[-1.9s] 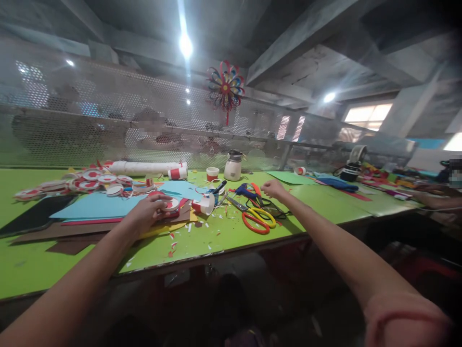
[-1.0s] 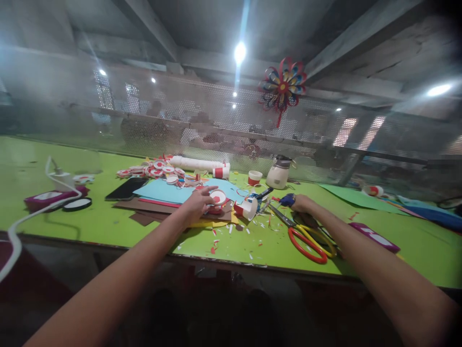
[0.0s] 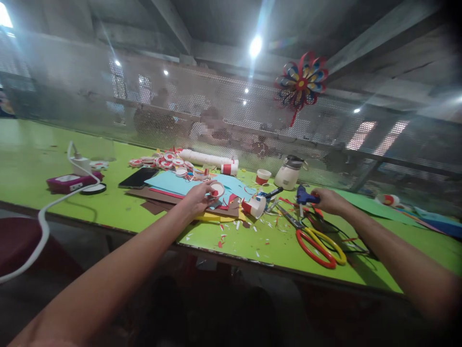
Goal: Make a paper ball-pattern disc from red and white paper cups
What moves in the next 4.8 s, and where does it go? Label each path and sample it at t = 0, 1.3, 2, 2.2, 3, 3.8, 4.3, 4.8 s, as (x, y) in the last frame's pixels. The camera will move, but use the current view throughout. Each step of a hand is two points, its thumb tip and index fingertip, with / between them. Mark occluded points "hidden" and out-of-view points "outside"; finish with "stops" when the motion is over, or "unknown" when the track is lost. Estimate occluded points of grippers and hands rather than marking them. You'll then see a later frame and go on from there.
white paper cup-base disc: (216, 190) (212, 185) (225, 185) (234, 193) (241, 200) stops
blue hot glue gun: (305, 197) (317, 189) (332, 180) (288, 189) (274, 201) stops
left hand: (216, 193)/(217, 180) (213, 190)/(214, 179) (232, 192)/(229, 182) (237, 204)/(236, 189) (239, 208)/(244, 192) stops
right hand: (309, 197)/(310, 193) (311, 193)/(308, 194) (323, 192)/(317, 193) (289, 201)/(284, 212) (273, 213)/(272, 222) (275, 215)/(266, 219) stops

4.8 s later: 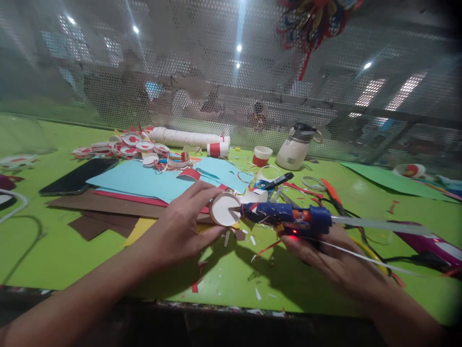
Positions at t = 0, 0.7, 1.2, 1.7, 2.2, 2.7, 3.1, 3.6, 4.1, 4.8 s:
white paper cup-base disc: (226, 209) (225, 209) (225, 211) (225, 210) (225, 211) (222, 206) (222, 208) (220, 207) (218, 205) (174, 163)
blue hot glue gun: (288, 217) (284, 217) (284, 218) (285, 219) (285, 219) (289, 220) (317, 203) (355, 192) (318, 185) (311, 196)
left hand: (223, 222)/(231, 196) (224, 222)/(232, 196) (224, 223)/(232, 198) (223, 223)/(230, 196) (223, 224)/(232, 197) (220, 220)/(227, 196) (222, 222)/(229, 198) (223, 223)/(219, 197) (221, 221)/(219, 195) (188, 175)/(173, 158)
right hand: (284, 239)/(267, 234) (282, 240)/(265, 239) (281, 242)/(265, 240) (285, 242)/(269, 245) (283, 242)/(265, 236) (287, 242)/(271, 239) (300, 222)/(299, 243) (329, 194)/(332, 204) (314, 186)/(316, 185) (210, 203)/(205, 205)

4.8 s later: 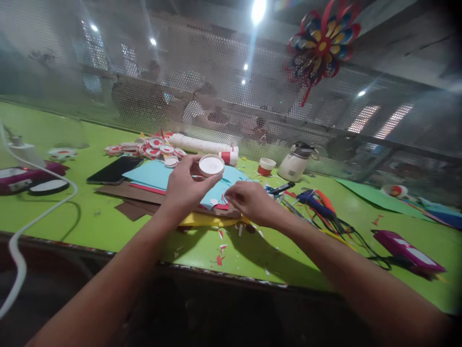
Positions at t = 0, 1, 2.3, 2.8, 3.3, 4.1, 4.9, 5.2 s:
white paper cup-base disc: (211, 166) (226, 185) (244, 203) (245, 204) (245, 207) (246, 211) (246, 214) (246, 215)
small red paper hexagon: (223, 206) (245, 200) (248, 204) (248, 205) (245, 208) (246, 212) (246, 215) (247, 216)
left hand: (222, 175)/(208, 161) (233, 197)/(227, 179) (250, 220)/(244, 193) (249, 206)/(250, 195) (248, 209)/(250, 197) (253, 209)/(257, 202) (253, 213)/(260, 209) (253, 214)/(261, 211)
right hand: (231, 199)/(227, 201) (248, 200)/(247, 206) (250, 208)/(253, 211) (248, 209)/(252, 213) (246, 210)/(255, 215) (251, 215)/(247, 212) (250, 221)/(249, 221) (253, 221)/(250, 222)

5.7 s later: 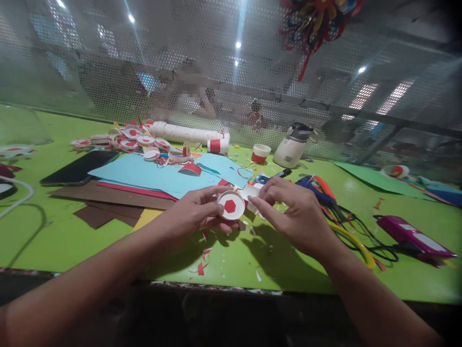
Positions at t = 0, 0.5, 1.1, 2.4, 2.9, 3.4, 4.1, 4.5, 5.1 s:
right hand: (253, 198)/(262, 211) (243, 209)/(241, 205) (236, 213)/(230, 208) (244, 212)/(240, 212) (242, 217)/(248, 225) stops

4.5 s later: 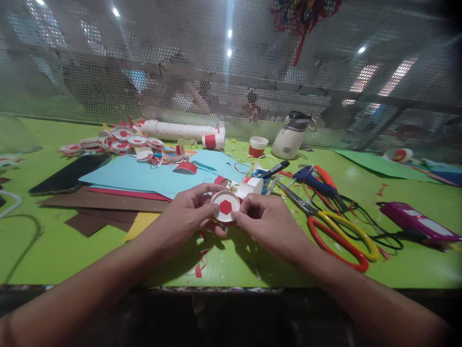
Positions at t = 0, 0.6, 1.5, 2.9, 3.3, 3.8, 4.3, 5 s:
left hand: (228, 210)/(231, 196) (230, 209)/(231, 197) (233, 204)/(234, 194) (238, 206)/(240, 192) (237, 213)/(236, 194) (233, 210)/(233, 192) (234, 215)/(236, 194) (231, 214)/(241, 194)
right hand: (237, 216)/(244, 225) (237, 216)/(244, 225) (241, 205)/(250, 217) (230, 208)/(238, 207) (231, 208)/(233, 207) (237, 204)/(233, 198) (235, 213)/(231, 194) (234, 217)/(228, 196)

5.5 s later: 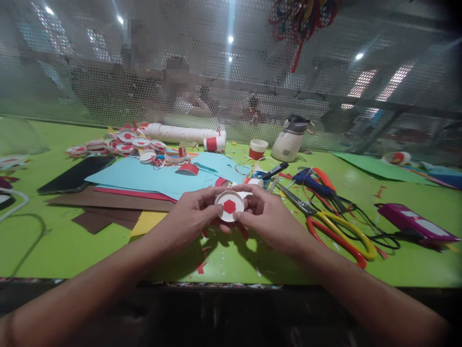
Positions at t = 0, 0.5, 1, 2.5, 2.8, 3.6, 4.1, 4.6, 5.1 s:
left hand: (232, 208)/(242, 191) (234, 206)/(242, 193) (235, 205)/(241, 193) (236, 211)/(236, 201) (236, 212)/(238, 197) (234, 205)/(234, 194) (233, 207)/(233, 196) (238, 211)/(236, 198) (234, 204)/(236, 198)
right hand: (235, 218)/(229, 194) (234, 218)/(229, 195) (232, 219)/(229, 197) (227, 211)/(227, 200) (234, 200)/(229, 194) (232, 201)/(226, 192) stops

